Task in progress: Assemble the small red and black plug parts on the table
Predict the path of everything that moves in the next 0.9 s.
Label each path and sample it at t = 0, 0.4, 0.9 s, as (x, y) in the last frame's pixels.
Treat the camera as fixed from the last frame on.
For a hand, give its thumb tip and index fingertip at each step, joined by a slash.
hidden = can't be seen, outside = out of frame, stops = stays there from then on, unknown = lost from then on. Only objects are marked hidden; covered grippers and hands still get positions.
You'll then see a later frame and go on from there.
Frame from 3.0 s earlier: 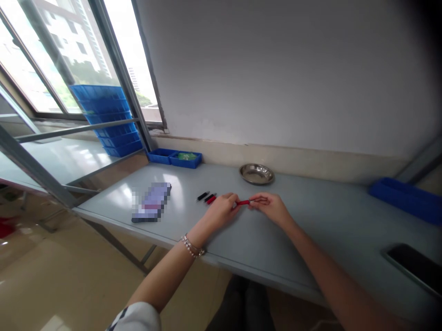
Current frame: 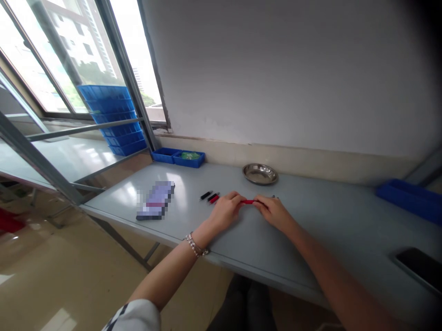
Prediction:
left hand: (242, 203)/(247, 201) (245, 204)/(247, 200) (243, 199)/(239, 212)

